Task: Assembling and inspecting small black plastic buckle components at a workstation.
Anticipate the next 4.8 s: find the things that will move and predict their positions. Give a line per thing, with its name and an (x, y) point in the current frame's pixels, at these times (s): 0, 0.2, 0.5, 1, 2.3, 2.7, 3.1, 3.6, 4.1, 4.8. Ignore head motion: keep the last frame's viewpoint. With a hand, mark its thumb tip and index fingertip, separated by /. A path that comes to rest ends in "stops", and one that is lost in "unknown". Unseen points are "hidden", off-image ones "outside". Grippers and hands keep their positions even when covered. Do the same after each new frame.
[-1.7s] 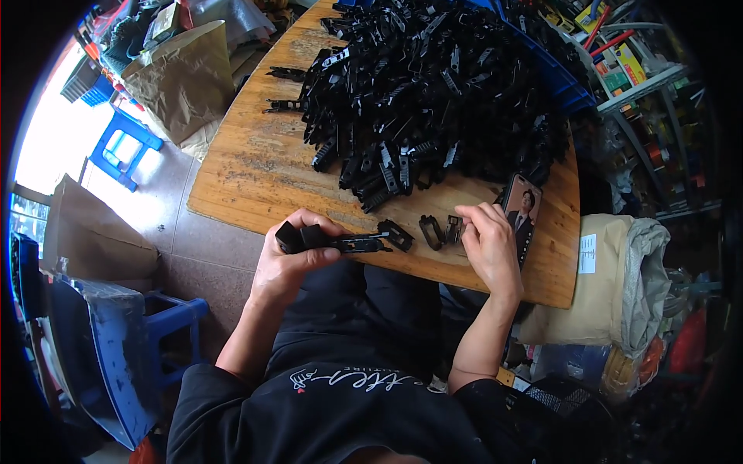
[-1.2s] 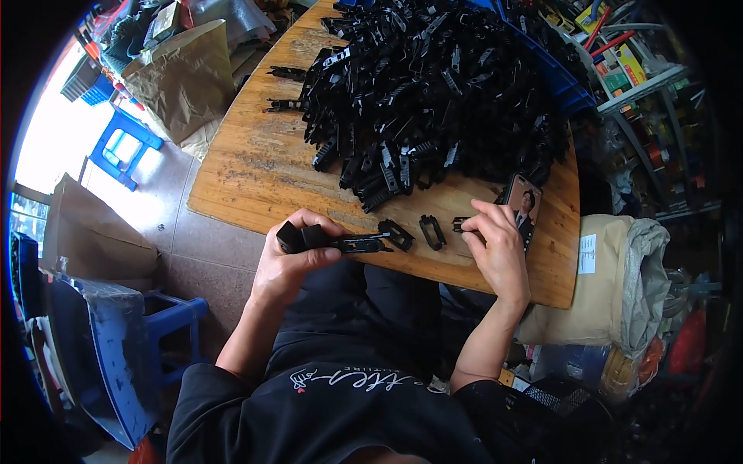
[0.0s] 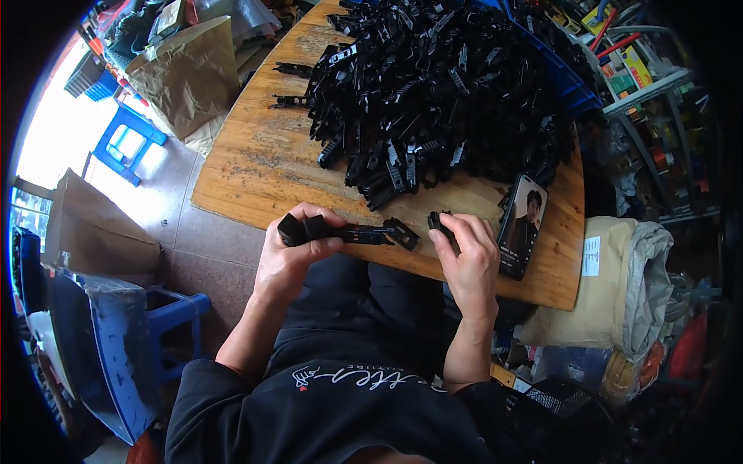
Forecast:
bunch of black plastic clips: (322, 231) (322, 230) (323, 232) (323, 233) (366, 238) (349, 247) (339, 225) outside hidden hidden
black plastic buckle frame: (440, 225) (440, 225) (435, 220) (431, 217) (402, 247) (388, 270) (374, 242) hidden hidden hidden
black plastic buckle cover: (401, 233) (401, 233) (401, 233) (401, 233) (401, 233) (401, 233) (401, 233) (389, 243) (412, 232) (447, 233)
long black clip body: (294, 70) (294, 70) (294, 70) (294, 70) (294, 70) (294, 70) (294, 70) (292, 75) (292, 79) (382, 219)
left hand: (339, 244)/(336, 221) (340, 245)/(338, 222) (340, 246)/(339, 223) (341, 249)/(340, 225) (374, 248)/(377, 220) (366, 268)/(357, 231) (350, 227)/(354, 210) outside (282, 77)/(289, 65) (375, 235)/(375, 209)
right hand: (439, 234)/(447, 216) (438, 234)/(445, 217) (435, 233)/(441, 219) (433, 231)/(438, 219) (411, 249)/(409, 240) (397, 284)/(392, 253) (368, 268)/(383, 239) (379, 252)/(387, 228) (406, 238)/(412, 226) (463, 225)/(448, 221)

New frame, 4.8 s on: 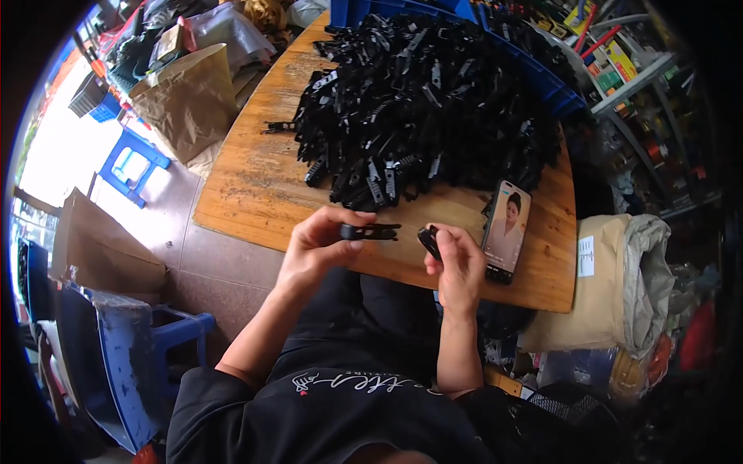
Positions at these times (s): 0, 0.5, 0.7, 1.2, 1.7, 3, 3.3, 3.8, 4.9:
black plastic buckle cover: (430, 241) (406, 246) (397, 251) (377, 261) (340, 249) hidden hidden hidden hidden
long black clip body: (368, 232) (388, 246) (393, 250) (371, 256) (342, 238) (324, 224) hidden hidden hidden
long black clip body: (280, 126) (280, 126) (280, 126) (280, 126) (280, 126) (369, 215) (378, 224) (379, 222) (367, 232)
small black buckle insert: hidden hidden hidden hidden hidden hidden (541, 188) (463, 232) (354, 318)
left hand: (360, 246)/(359, 221) (385, 258)/(396, 235) (397, 261)/(402, 238) (365, 253)/(367, 233) (321, 220)/(341, 216) (345, 237)/(339, 210) (366, 231)/(365, 210) (379, 235)/(378, 214) (367, 245)/(365, 223)
right hand: (444, 232)/(431, 230) (409, 244)/(413, 241) (408, 241)/(417, 239) (395, 261)/(396, 254) (345, 279)/(358, 243) (542, 179)/(545, 176) (537, 184)/(541, 182) (492, 235)/(493, 220) (350, 323)/(350, 310)

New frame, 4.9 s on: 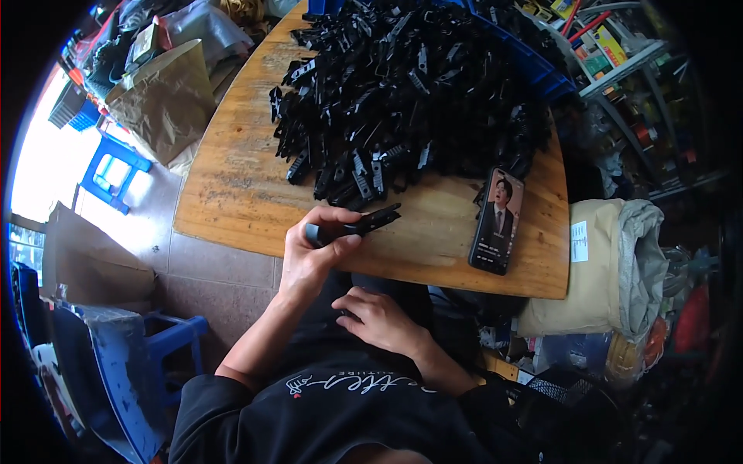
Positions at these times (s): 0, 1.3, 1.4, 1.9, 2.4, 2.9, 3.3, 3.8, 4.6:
long black clip body: (355, 226) (359, 237) (358, 240) (318, 216) (360, 241) (356, 247) (344, 232) (233, 208) hidden
small black buckle insert: (347, 314) (393, 232) (396, 235) hidden hidden hidden hidden hidden hidden
black plastic buckle frame: hidden hidden hidden (410, 195) (404, 249) (394, 253) (366, 240) hidden hidden
long black clip body: hidden hidden hidden hidden hidden hidden hidden (275, 141) (400, 240)
left hand: (355, 240)/(352, 217) (372, 251)/(370, 228) (371, 251)/(370, 230) (330, 227)/(325, 197) (368, 258)/(374, 227) (374, 261)/(374, 229) (335, 231)/(338, 208) (235, 188)/(244, 170) (376, 243)/(384, 227)
right hand: (344, 320)/(342, 307) (402, 238)/(407, 222) (395, 238)/(405, 218) (402, 205)/(416, 204) (398, 263)/(417, 230) (386, 265)/(392, 234) (364, 257)/(355, 228) (296, 139)/(284, 135) (532, 172)/(531, 168)

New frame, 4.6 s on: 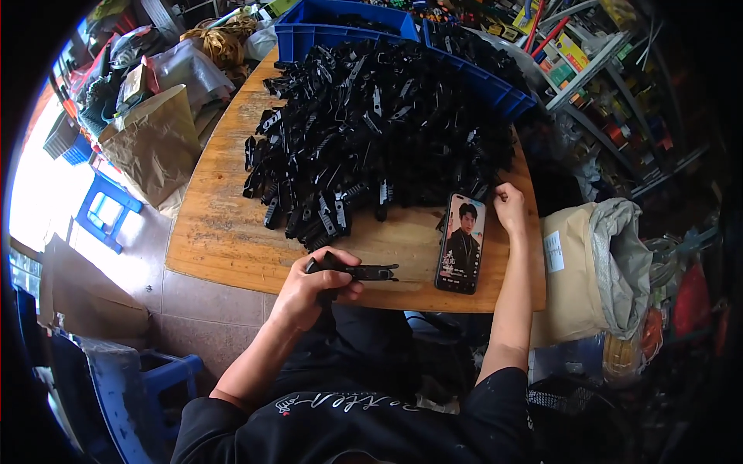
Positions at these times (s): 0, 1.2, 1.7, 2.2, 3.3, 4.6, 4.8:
long black clip body: (365, 273) (359, 305) (357, 286) (357, 247) (335, 269) (303, 250) (307, 255)
small black buckle insert: hidden (507, 221) (511, 220) (500, 227) (368, 259) hidden hidden
left hand: (342, 278)/(350, 263) (346, 301)/(351, 288) (338, 283)/(349, 270) (342, 259)/(342, 239) (344, 281)/(340, 257) (307, 259)/(302, 244) (309, 266)/(306, 246)
right hand: (497, 195)/(495, 191) (504, 150)/(500, 144) (511, 226)/(515, 224) (499, 242)/(503, 238) (366, 258)/(373, 250) (374, 262)/(387, 257) (371, 253)/(381, 243)

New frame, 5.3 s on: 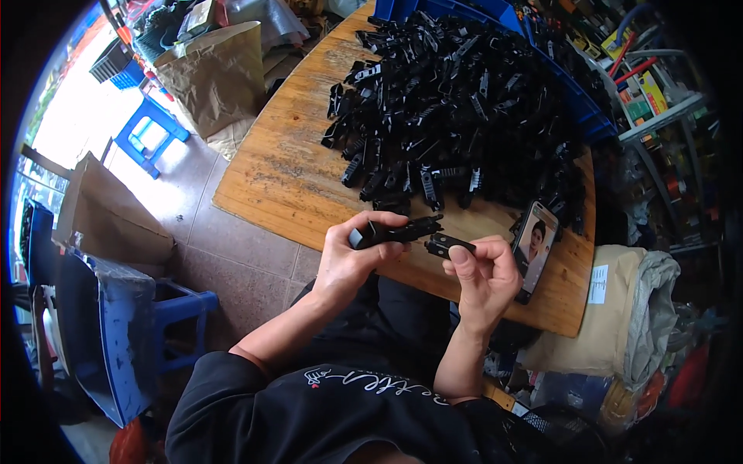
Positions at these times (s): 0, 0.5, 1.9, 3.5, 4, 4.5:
long black clip body: (397, 232) (397, 238) (299, 129) hidden hidden hidden
black plastic buckle cover: (449, 247) (427, 242) hidden hidden hidden hidden
long black clip body: hidden hidden (324, 118) (411, 227) (407, 228) (398, 227)
small black buckle insert: hidden hidden hidden (558, 249) (572, 251) (431, 236)
left hand: (396, 246)/(400, 221) (399, 253)/(403, 223) (312, 127)/(309, 119) (389, 237)/(389, 220) (388, 236)/(387, 218) (394, 240)/(387, 221)
right hand: (453, 249)/(467, 252) (423, 248)/(443, 259) (514, 242)/(519, 233) (563, 261)/(569, 253) (563, 258)/(568, 255) (441, 241)/(448, 232)

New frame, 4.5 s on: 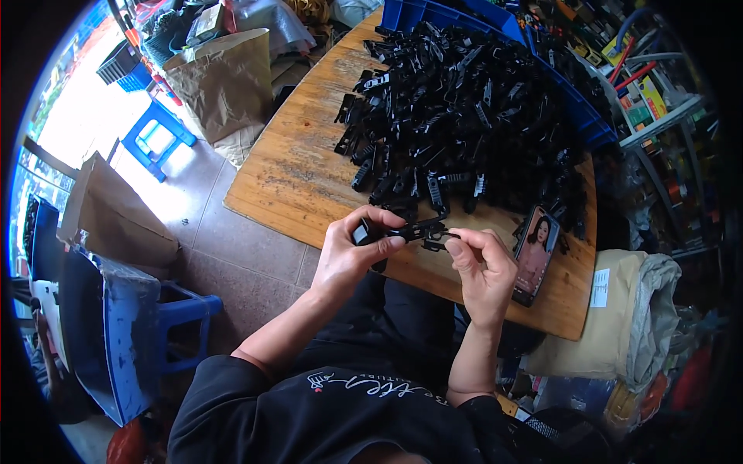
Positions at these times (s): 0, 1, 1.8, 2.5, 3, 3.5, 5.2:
long black clip body: (406, 231) (385, 216) (394, 221) (398, 245) (405, 255) (405, 70) hidden
black plastic buckle frame: hidden (452, 224) (444, 248) (434, 264) (434, 263) hidden hidden
left hand: (402, 243)/(395, 225) (374, 225)/(372, 203) (397, 234)/(393, 212) (408, 265)/(407, 240) (404, 266)/(400, 237) (419, 38)/(420, 39) (420, 265)/(430, 239)
right hand: (448, 244)/(454, 235) (461, 225)/(465, 228) (466, 239)/(455, 248) (445, 254)/(444, 261) (431, 272)/(426, 260) (558, 249)/(560, 241) (470, 264)/(469, 251)

